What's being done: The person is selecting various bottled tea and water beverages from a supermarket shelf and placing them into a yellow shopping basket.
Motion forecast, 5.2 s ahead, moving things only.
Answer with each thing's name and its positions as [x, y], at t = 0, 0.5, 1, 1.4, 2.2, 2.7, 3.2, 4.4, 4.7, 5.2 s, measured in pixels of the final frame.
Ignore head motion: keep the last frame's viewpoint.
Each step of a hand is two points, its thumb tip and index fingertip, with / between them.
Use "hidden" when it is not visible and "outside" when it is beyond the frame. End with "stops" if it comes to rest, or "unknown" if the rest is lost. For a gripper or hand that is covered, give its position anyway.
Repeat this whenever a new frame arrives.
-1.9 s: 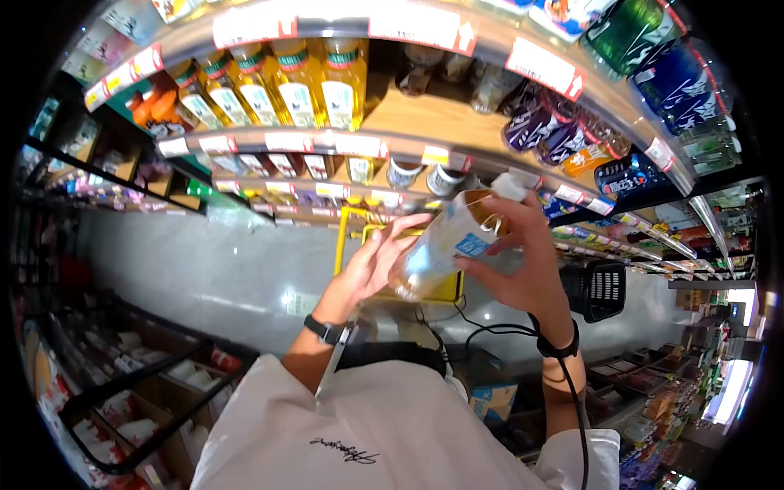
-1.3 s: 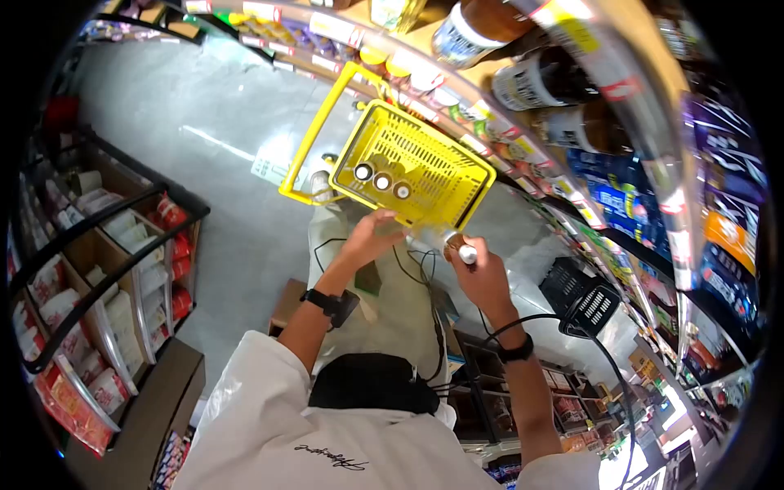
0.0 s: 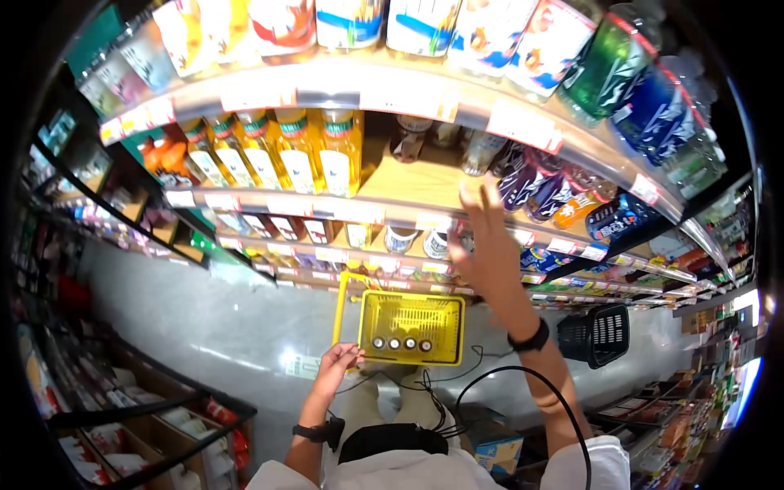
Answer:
amber tea bottle with pale blue label: [481, 152] [473, 153] [455, 259] [438, 346] [448, 346] [438, 342] stops
dark oolong tea bottle with white label: [410, 138] [410, 138] [410, 138] [410, 138] [410, 138] [410, 138] [410, 138] [414, 340] [402, 350] [378, 320]
left hand: [353, 343]/[358, 341] [309, 345]/[315, 341] [367, 326]/[374, 309] [410, 348]/[426, 358] [385, 362]/[392, 367] [379, 356]/[385, 360] [366, 333]/[375, 336] [399, 349]/[413, 353] [397, 354]/[407, 360] [370, 347]/[375, 351]
right hand: [455, 227]/[464, 183] [477, 146]/[487, 133] [459, 273]/[486, 242] [462, 317]/[459, 299] [443, 346]/[449, 341] [434, 337]/[439, 332] [425, 170]/[444, 131] [443, 345]/[439, 331] [430, 344]/[431, 340] [392, 328]/[397, 321]

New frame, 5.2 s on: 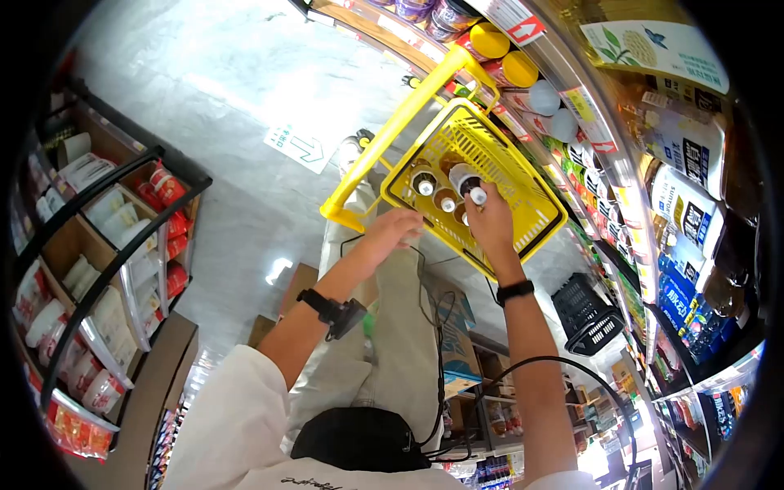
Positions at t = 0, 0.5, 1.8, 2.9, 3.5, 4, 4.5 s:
dark oolong tea bottle with white label: [463, 178] [443, 166] [450, 173] stops
left hand: [417, 212]/[420, 216] [401, 212]/[407, 218] [350, 486]/[384, 442] outside outside outside/[369, 488] outside
right hand: [468, 192]/[481, 186] [445, 180]/[457, 166] unknown

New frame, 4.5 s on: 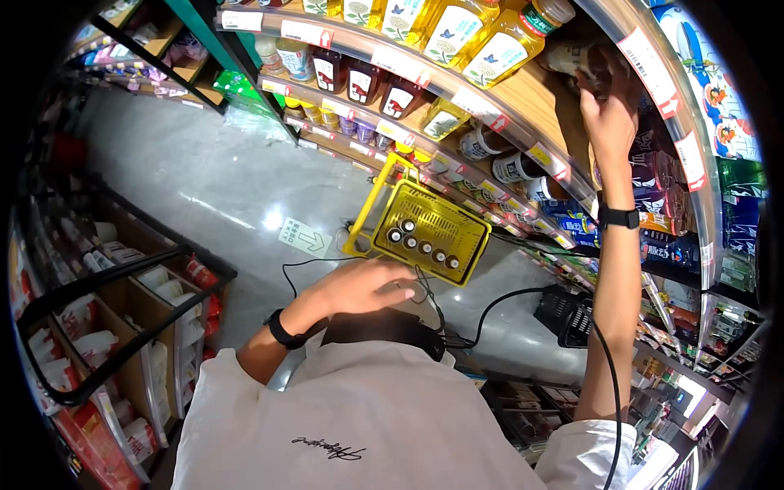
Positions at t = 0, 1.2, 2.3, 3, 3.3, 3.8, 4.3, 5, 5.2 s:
amber tea bottle with pale blue label: [576, 59] [433, 240] [424, 232] stops
amber tea bottle with pale blue label: hidden hidden hidden [607, 78] [612, 78] [583, 247] [483, 267] [449, 246] [447, 243]
left hand: [410, 295]/[413, 278] [406, 245]/[406, 253] [396, 236]/[398, 237] [404, 218]/[409, 218] [398, 222]/[402, 223] [423, 215]/[430, 215] [457, 244]/[460, 236] [432, 247]/[424, 245] [417, 249]/[415, 249]
right hand: [582, 71]/[601, 48] [443, 248]/[447, 238] [462, 203]/[465, 196] [608, 77]/[633, 50] [600, 75]/[630, 52] [595, 251]/[623, 283] [484, 276]/[500, 246] [454, 249]/[455, 241] [446, 243]/[448, 236]

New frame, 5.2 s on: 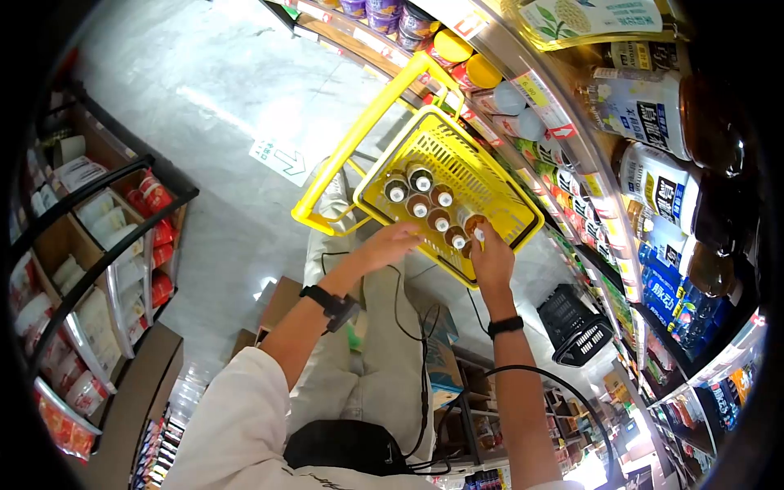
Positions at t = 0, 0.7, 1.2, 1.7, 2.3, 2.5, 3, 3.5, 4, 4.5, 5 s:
amber tea bottle with pale blue label: hidden hidden hidden hidden hidden outside [506, 311] [485, 233] [479, 229] stops
left hand: [423, 235]/[421, 227] [402, 259]/[405, 251] [358, 308]/[376, 284] [157, 328]/[188, 283] unknown
right hand: [473, 233]/[480, 223] [477, 219]/[484, 203] unknown

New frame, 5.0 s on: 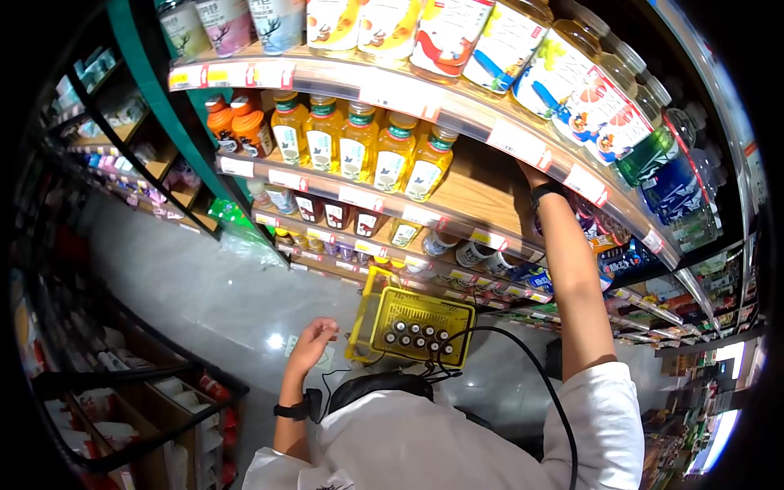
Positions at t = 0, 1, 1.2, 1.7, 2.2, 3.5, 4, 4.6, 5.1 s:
amber tea bottle with pale blue label: hidden [488, 302] [469, 336] [436, 312] [420, 316] stops
left hand: [333, 321]/[338, 321] [449, 293]/[464, 301] [439, 326]/[449, 339] [402, 347]/[405, 352] [440, 429]/[447, 428] [426, 426]/[418, 420] [417, 437]/[413, 409] [398, 435]/[398, 400] [390, 431]/[387, 402]
right hand: [507, 133]/[515, 117] [502, 318]/[523, 275] [487, 335]/[489, 311] [440, 316]/[444, 310] [422, 319]/[424, 312] [421, 322]/[423, 314] [447, 424]/[443, 413] [436, 430]/[429, 409] [427, 426]/[418, 413]

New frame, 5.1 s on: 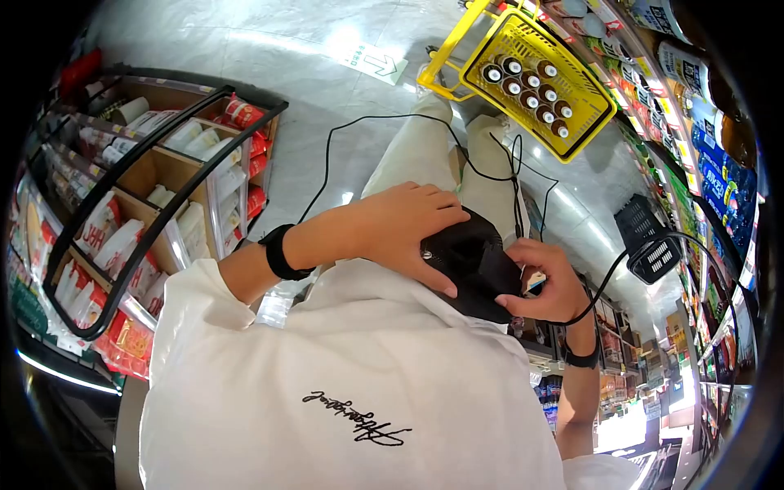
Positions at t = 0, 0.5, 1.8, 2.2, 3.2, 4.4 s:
left hand: [442, 283]/[460, 214] [441, 221]/[411, 219] [624, 197]/[575, 185] unknown
right hand: [501, 300]/[500, 263] [501, 283]/[493, 250] [590, 220]/[588, 239] [621, 255]/[611, 266] [649, 249]/[640, 252] [611, 184]/[624, 160]

